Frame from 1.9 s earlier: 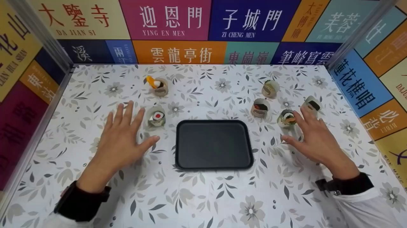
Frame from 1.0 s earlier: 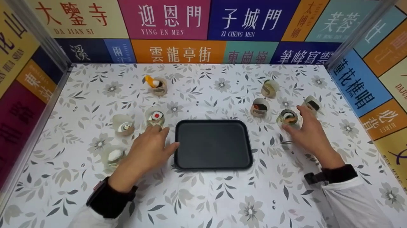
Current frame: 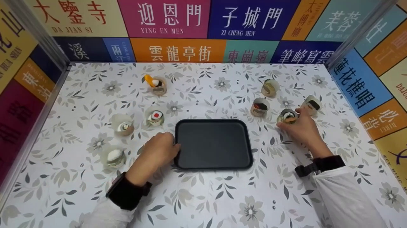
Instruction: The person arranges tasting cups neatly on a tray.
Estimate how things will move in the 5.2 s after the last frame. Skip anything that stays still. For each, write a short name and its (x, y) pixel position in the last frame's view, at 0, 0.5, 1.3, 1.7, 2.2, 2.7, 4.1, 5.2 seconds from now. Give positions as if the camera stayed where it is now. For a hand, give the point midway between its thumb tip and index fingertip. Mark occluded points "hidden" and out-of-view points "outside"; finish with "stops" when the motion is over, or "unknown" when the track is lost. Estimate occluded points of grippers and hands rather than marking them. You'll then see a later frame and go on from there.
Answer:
tasting cup with shrimp sushi roll: (287, 118) (287, 117) (288, 117) (289, 114) (283, 112) (269, 112) (239, 126) (238, 126)
right hand: (291, 113) (290, 113) (291, 113) (291, 110) (284, 107) (269, 108) (242, 122) (280, 109)

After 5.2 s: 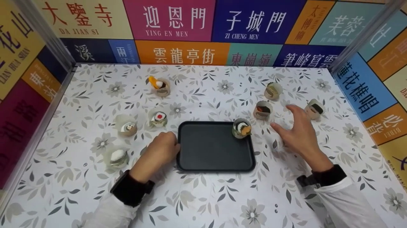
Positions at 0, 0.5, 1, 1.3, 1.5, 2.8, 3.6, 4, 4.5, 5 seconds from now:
tasting cup with nori-wrapped rice ball: (314, 110) (314, 110) (314, 110) (313, 106) (314, 106) (307, 97) (272, 97) (250, 105) (230, 119) (224, 126)
right hand: (283, 112) (314, 97) (313, 95) (316, 99) (316, 102) (309, 92) (271, 93) (250, 101) (229, 115) (224, 124)

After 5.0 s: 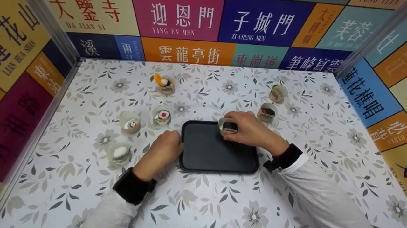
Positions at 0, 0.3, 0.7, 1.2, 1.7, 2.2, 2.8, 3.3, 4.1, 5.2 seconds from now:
tasting cup with red roe hand roll: (268, 113) (268, 113) (268, 113) (268, 113) (268, 113) (268, 113) (268, 113) (268, 112) (268, 112) (264, 101)
right hand: (228, 125) (228, 127) (228, 129) (228, 126) (235, 116) (263, 104) (275, 103) (271, 107) (268, 109) (263, 98)

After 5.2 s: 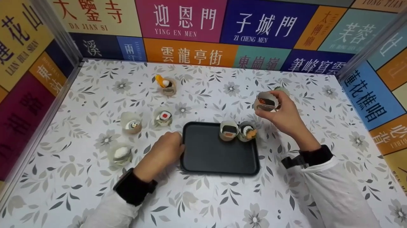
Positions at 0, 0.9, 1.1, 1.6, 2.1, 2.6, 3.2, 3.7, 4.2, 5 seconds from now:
tasting cup with red roe hand roll: (266, 103) (226, 113) (220, 115) (214, 118) (211, 122) (210, 127) stops
right hand: (265, 100) (225, 111) (219, 112) (214, 115) (211, 121) (212, 125) (214, 126) (230, 112) (271, 100) (285, 86)

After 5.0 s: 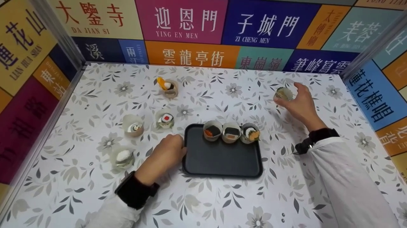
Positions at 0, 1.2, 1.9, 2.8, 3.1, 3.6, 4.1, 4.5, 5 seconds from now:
tasting cup with yellow-green sushi: (284, 96) (283, 95) (281, 93) (243, 101) (229, 105) (206, 114) (195, 122) (190, 126) (191, 129)
right hand: (288, 87) (284, 90) (280, 88) (242, 98) (228, 101) (205, 110) (195, 119) (192, 123) (194, 128)

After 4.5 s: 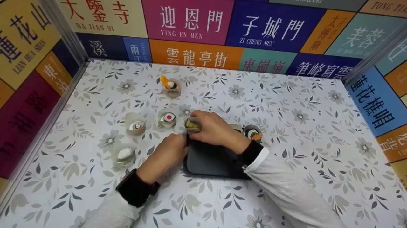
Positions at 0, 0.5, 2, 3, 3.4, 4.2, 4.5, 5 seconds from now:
left hand: (190, 146) (189, 146) (189, 147) (184, 148) (153, 142) (130, 150) (133, 151) (136, 154)
right hand: (195, 123) (196, 128) (274, 134) (264, 154) stops

